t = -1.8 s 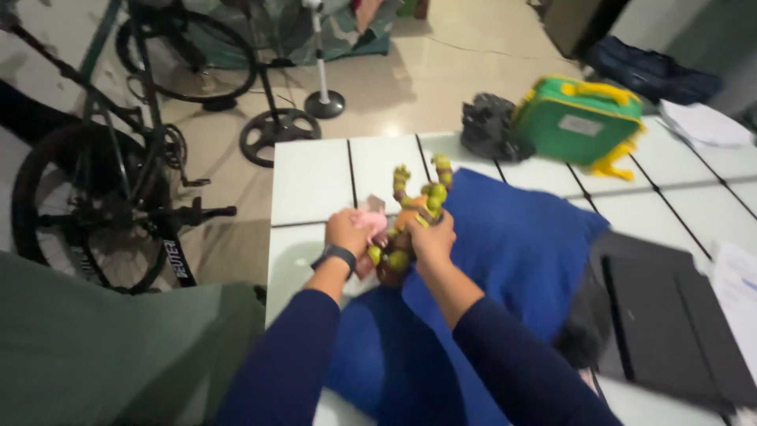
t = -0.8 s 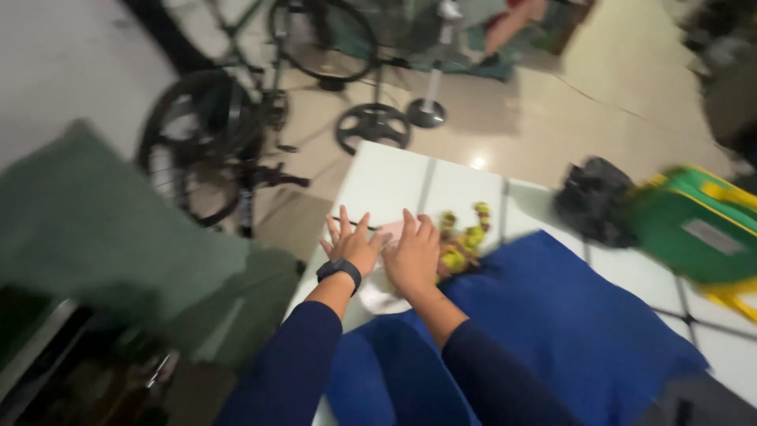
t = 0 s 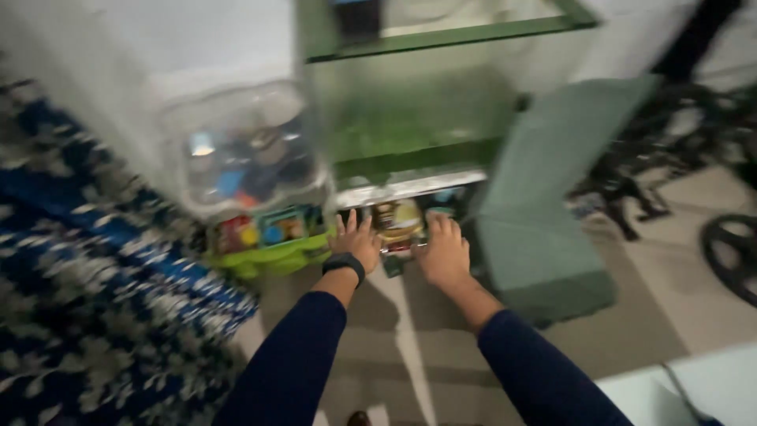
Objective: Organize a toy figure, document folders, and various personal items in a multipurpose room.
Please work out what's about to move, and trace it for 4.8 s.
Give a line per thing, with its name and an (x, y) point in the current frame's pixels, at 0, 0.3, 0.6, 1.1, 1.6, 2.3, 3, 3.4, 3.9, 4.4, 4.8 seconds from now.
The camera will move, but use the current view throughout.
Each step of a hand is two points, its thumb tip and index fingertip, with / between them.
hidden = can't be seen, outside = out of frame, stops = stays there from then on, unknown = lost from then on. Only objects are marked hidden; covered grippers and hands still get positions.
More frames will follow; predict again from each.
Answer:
teal basket with toy food: (284, 226) (284, 226) (284, 226) (284, 226) (284, 226) (284, 226) (291, 217) (306, 224) (312, 229) (342, 238) (477, 284)
miniature wire shopping cart: hidden (232, 233) (232, 233) (232, 233) (232, 233) (232, 233) (242, 226) (248, 230) (242, 240) (297, 246) (421, 253)
left hand: (379, 237)/(369, 218) (320, 233)/(307, 215) (316, 226)/(300, 211) (288, 235)/(272, 224) (315, 247)/(305, 230) (296, 256)/(284, 245) (267, 230)/(237, 225) (264, 230)/(244, 232) (234, 236)/(235, 240) (301, 248)/(288, 238) (430, 267)/(426, 243)
right hand: (413, 247)/(431, 212) (366, 242)/(381, 211) (362, 219)/(365, 192) (322, 218)/(323, 204) (339, 241)/(350, 218) (318, 242)/(322, 221) (308, 223)/(316, 208) (328, 223)/(331, 223) (336, 232)/(339, 234) (369, 246)/(370, 250) (498, 322)/(505, 329)

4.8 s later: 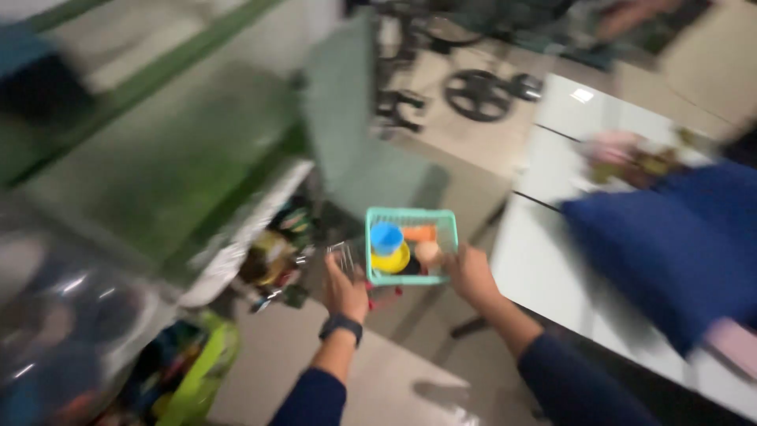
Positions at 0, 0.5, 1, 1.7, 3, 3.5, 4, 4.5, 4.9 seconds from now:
teal basket with toy food: (409, 246) (721, 229) outside outside outside outside outside hidden hidden
miniature wire shopping cart: (348, 265) (620, 239) outside outside outside outside outside outside hidden
left hand: (360, 269)/(338, 253) (602, 230)/(588, 212) outside outside outside outside outside outside (721, 383)/(659, 367)
right hand: (445, 258)/(452, 259) (725, 258)/(723, 260) outside outside outside outside outside outside outside

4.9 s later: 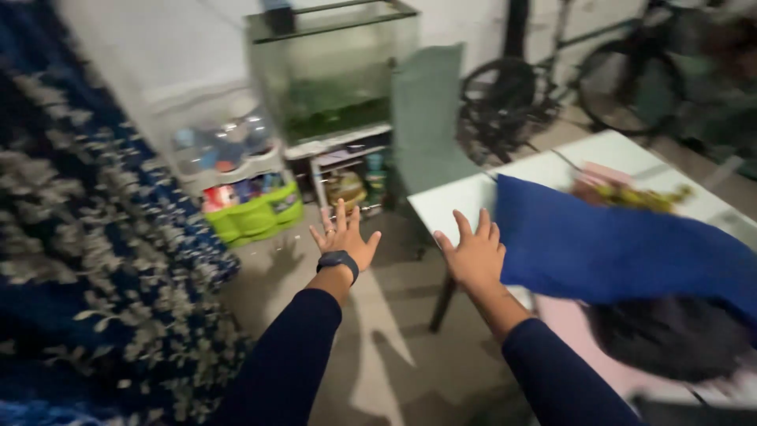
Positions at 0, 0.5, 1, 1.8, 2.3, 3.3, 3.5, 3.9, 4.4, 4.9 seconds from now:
translucent plastic lid: (213, 133) (213, 133) (213, 133) (213, 133) (213, 133) (213, 133) (244, 124) (235, 103) (224, 78) (218, 87)
thin white cord: hidden hidden hidden hidden (237, 175) (226, 145) (218, 141) (221, 131) (209, 82) (213, 101)
left hand: (377, 234)/(355, 206) (260, 200)/(233, 182) (239, 174)/(213, 164) (243, 176)/(225, 167) (241, 191)/(231, 179) (236, 183)/(236, 183) (210, 169)/(214, 170) (194, 145)/(199, 145) (194, 121)/(200, 123) (197, 140)/(205, 139)
right hand: (437, 236)/(458, 212) (299, 184)/(311, 160) (262, 160)/(265, 141) (240, 169)/(245, 156) (241, 184)/(240, 175) (244, 167)/(251, 169) (248, 160)/(250, 161) (238, 144)/(238, 149) (219, 98)/(215, 89) (258, 142)/(263, 137)

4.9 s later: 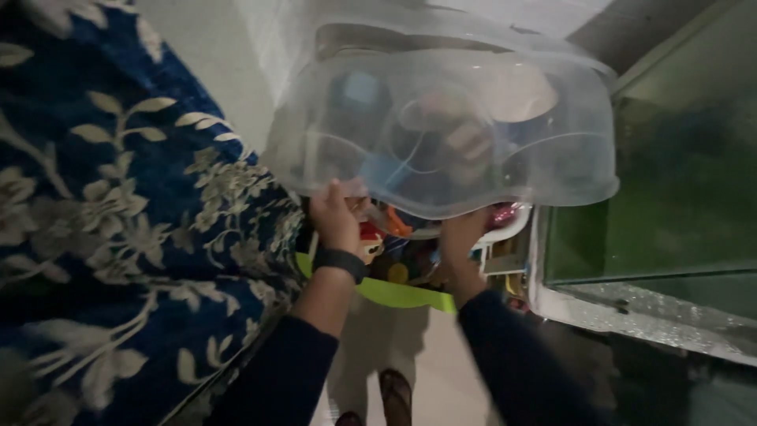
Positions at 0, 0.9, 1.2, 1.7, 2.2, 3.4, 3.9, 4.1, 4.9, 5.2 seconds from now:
lime green plastic drawer: (393, 293) (393, 293) (393, 293) (393, 293) (393, 293) (400, 282) (406, 266) (403, 269) (396, 253) (398, 246)
translucent plastic lid: (450, 130) (434, 127) (433, 127) (427, 143) (426, 117) stops
thin white cord: (414, 136) (444, 129) stops
small orange toy: (397, 222) (458, 213) (448, 197) (431, 170) stops
left hand: (334, 180)/(351, 179) (379, 177)/(388, 166) (380, 183)/(389, 176) (370, 209)/(377, 211) (361, 207)/(373, 216) (338, 257)/(339, 256) (349, 249)/(341, 243) (370, 249)/(355, 220) (379, 219)/(360, 199) (388, 235)/(380, 203)
right hand: (442, 203)/(456, 194) (476, 197)/(469, 201) (427, 199)/(425, 192) (450, 244)/(451, 242) (473, 256)/(474, 265) (473, 284)/(464, 284) (468, 277)/(474, 273) (430, 291)/(439, 258) (411, 269)/(409, 238) (409, 264)/(398, 229)

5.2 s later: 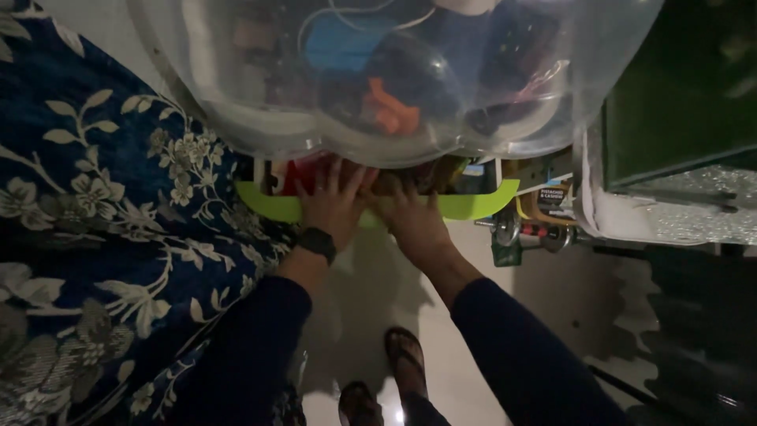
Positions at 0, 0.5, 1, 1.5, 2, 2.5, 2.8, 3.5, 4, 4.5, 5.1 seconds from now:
lime green plastic drawer: (376, 209) (381, 186) (385, 174) (390, 181) (390, 181) hidden hidden hidden hidden hidden hidden
left hand: (364, 196)/(350, 156) (343, 194)/(330, 166) (284, 166)/(306, 168) (368, 168)/(391, 167) outside unknown
right hand: (393, 230)/(375, 188) (407, 204)/(406, 195) (423, 200)/(434, 171) (485, 273)/(511, 222) outside unknown

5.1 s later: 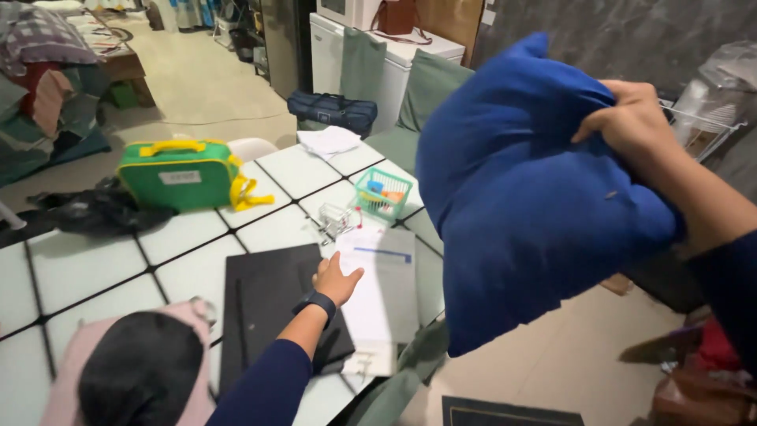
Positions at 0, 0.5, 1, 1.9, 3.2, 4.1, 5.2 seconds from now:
teal basket with toy food: (382, 193) (382, 193) (382, 193) (382, 193) (382, 193) (414, 244) (356, 227)
miniature wire shopping cart: (335, 220) (335, 220) (335, 220) (335, 220) (335, 220) (335, 220) (340, 274)
blue pillow: (538, 195) (571, 188) (560, 134) (435, 117) (440, 133) hidden hidden
left hand: (361, 271)/(336, 253) (372, 269)/(349, 241) (389, 236)/(368, 211) (401, 168)/(377, 149) (400, 170)/(380, 156) (401, 328)/(362, 331) (449, 337)/(399, 344)
right hand: (577, 133)/(564, 100) (611, 134)/(598, 101) (572, 96)/(552, 76) (435, 104)/(420, 97) (415, 145)/(398, 123) (426, 249)/(390, 257) (365, 292)/(343, 300)

